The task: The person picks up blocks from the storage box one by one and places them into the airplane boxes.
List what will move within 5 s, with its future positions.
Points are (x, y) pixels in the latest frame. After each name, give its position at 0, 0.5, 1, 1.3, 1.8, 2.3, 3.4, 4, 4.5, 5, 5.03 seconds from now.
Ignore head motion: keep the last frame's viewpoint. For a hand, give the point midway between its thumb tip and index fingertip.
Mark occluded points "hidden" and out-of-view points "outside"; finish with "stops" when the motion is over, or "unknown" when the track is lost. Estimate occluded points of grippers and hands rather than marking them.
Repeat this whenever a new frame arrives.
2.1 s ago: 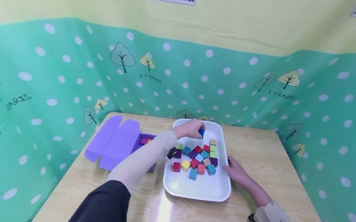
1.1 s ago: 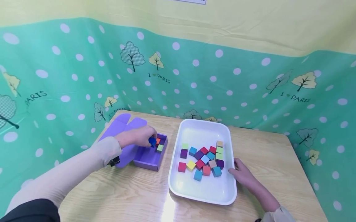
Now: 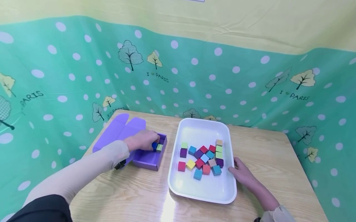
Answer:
tan wooden block: (219, 142) (219, 142) (219, 142) (219, 142) (219, 142) (219, 142) (213, 130) (168, 130) (148, 137) (148, 142) (148, 142)
left hand: (151, 148) (151, 148) (151, 148) (155, 144) (200, 144) (218, 141) (211, 134) (167, 132) (148, 139) (147, 144) (146, 144)

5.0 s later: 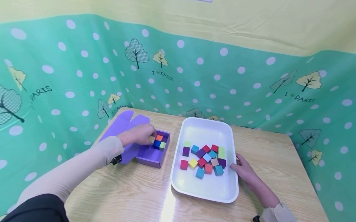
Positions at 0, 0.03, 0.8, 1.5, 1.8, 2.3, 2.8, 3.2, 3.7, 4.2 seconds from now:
left hand: (150, 142) (150, 142) (150, 142) (150, 143) (152, 143) (156, 142) (181, 137) (193, 142) (191, 146) (192, 144)

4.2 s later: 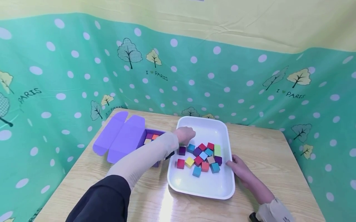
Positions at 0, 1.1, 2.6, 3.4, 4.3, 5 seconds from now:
light green block: hidden (171, 133) (158, 148) stops
left hand: (187, 143) (171, 136) (156, 151) (156, 152) (178, 139) (213, 147)

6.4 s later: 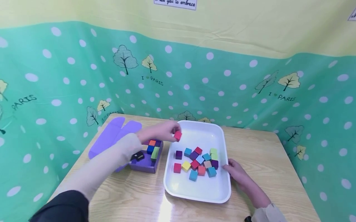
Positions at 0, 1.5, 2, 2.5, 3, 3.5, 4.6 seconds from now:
red block: (178, 135) (147, 152) (148, 152) (149, 153) (149, 153) stops
left hand: (176, 139) (145, 156) (146, 156) (147, 156) (147, 156) (149, 156) (152, 152)

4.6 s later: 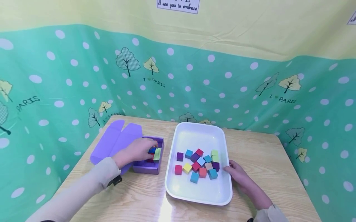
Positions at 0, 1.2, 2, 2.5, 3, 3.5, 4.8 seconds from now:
red block: (200, 152) hidden (201, 144) (179, 135) (149, 142) (145, 147) (143, 153)
left hand: (154, 154) (198, 154) (199, 147) (177, 140) (147, 146) (143, 150) (142, 156)

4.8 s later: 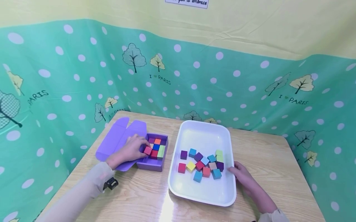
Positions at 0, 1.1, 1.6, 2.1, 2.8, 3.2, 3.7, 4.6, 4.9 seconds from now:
teal block: (192, 153) (192, 153) (192, 153) (192, 153) (192, 153) (192, 153) (196, 151) (181, 138) (164, 142)
left hand: (146, 153) (145, 155) (146, 153) (146, 154) (181, 149) (192, 153) (193, 155) (180, 141) (163, 145)

